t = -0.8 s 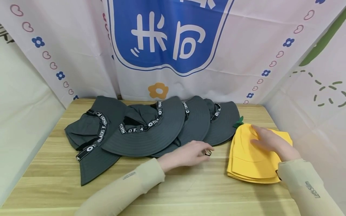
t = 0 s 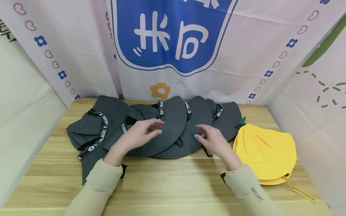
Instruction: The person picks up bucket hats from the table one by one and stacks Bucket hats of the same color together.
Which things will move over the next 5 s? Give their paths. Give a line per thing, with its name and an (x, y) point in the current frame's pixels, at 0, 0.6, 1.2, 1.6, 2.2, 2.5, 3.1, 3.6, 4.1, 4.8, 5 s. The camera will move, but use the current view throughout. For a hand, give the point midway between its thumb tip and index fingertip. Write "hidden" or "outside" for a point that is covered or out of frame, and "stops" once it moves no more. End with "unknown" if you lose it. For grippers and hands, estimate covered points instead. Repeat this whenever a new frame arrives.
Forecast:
dark gray bucket hat: (150, 130) (149, 129) (150, 128) (151, 124) (156, 126) (162, 131) (169, 145) (172, 160) (173, 162) stops
left hand: (158, 128) (124, 123) (123, 122) (125, 117) (127, 117) (132, 121) (139, 133) (147, 142) (148, 143) (150, 136) (153, 129)
right hand: (191, 131) (179, 128) (178, 127) (181, 124) (191, 117) (201, 114) (206, 120) (201, 139) (200, 143) stops

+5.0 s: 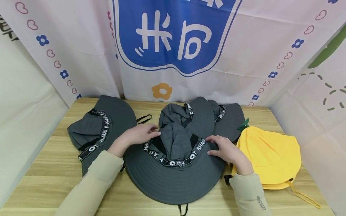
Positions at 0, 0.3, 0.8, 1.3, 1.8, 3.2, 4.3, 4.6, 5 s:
dark gray bucket hat: (175, 164) (175, 199) stops
dark gray bucket hat: (188, 118) (188, 118) (188, 119) (184, 113) (174, 103) (168, 143) (172, 159) stops
left hand: (154, 130) (157, 125) (158, 117) (160, 107) (151, 94) (151, 116) (157, 132) stops

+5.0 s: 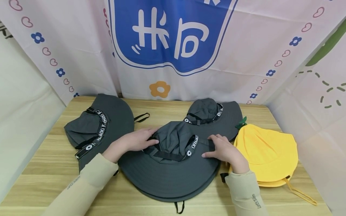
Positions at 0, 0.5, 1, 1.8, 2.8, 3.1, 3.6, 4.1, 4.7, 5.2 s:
dark gray bucket hat: (172, 198) (172, 198) (172, 198) (172, 198) (172, 198) (172, 198) (160, 198) (153, 196) stops
dark gray bucket hat: (170, 160) (170, 160) (169, 160) (169, 160) (169, 160) (169, 160) (160, 159) (153, 157) (153, 188) (153, 188)
dark gray bucket hat: (101, 130) (101, 130) (101, 130) (101, 130) (95, 131) (84, 126) (60, 114) (59, 109) (70, 108) (101, 121)
left hand: (154, 134) (141, 140) (119, 136) (75, 144) (69, 131) (57, 121) (35, 107) (30, 100) (42, 97) (69, 108)
right hand: (200, 147) (200, 147) (199, 147) (199, 148) (199, 148) (199, 148) (193, 146) (187, 143) stops

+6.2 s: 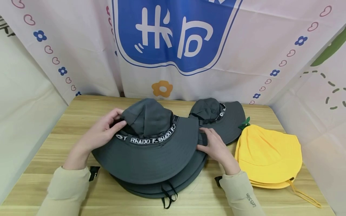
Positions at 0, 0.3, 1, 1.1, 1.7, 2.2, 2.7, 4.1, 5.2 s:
dark gray bucket hat: (158, 196) (158, 196) (158, 196) (158, 196) (158, 196) (158, 196) (158, 196) (151, 193) (127, 176)
dark gray bucket hat: (162, 188) (162, 188) (162, 188) (162, 188) (162, 188) (162, 188) (162, 188) (150, 191) (126, 174)
dark gray bucket hat: (146, 142) (149, 142) (151, 144) (151, 145) (153, 147) (153, 147) (152, 148) (152, 149) (128, 137)
left hand: (123, 120) (128, 119) (137, 131) (137, 132) (140, 137) (134, 133) (135, 142) (128, 142) (104, 134)
right hand: (193, 136) (195, 134) (197, 129) (196, 129) (195, 132) (193, 136) (193, 134) (194, 134) (192, 129)

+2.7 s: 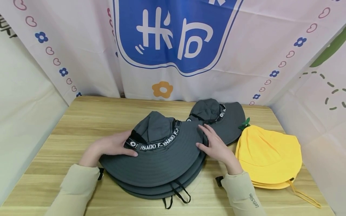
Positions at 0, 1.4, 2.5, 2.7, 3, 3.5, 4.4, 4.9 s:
dark gray bucket hat: (155, 196) (151, 193) (127, 177) (125, 175) (123, 169) (124, 167) (124, 167) (136, 165)
dark gray bucket hat: (155, 191) (151, 190) (127, 174) (125, 172) (123, 166) (124, 164) (124, 164) (136, 162)
dark gray bucket hat: (152, 149) (152, 150) (128, 138) (126, 136) (123, 132) (124, 130) (124, 130) (137, 129)
dark gray bucket hat: (216, 120) (216, 120) (216, 120) (211, 121) (210, 121) (212, 122) (211, 123) (200, 120)
left hand: (135, 142) (128, 143) (105, 134) (102, 133) (99, 130) (98, 128) (101, 127) (114, 125)
right hand: (193, 134) (194, 134) (192, 130) (189, 125) (184, 124) (183, 126) (190, 122) (180, 116)

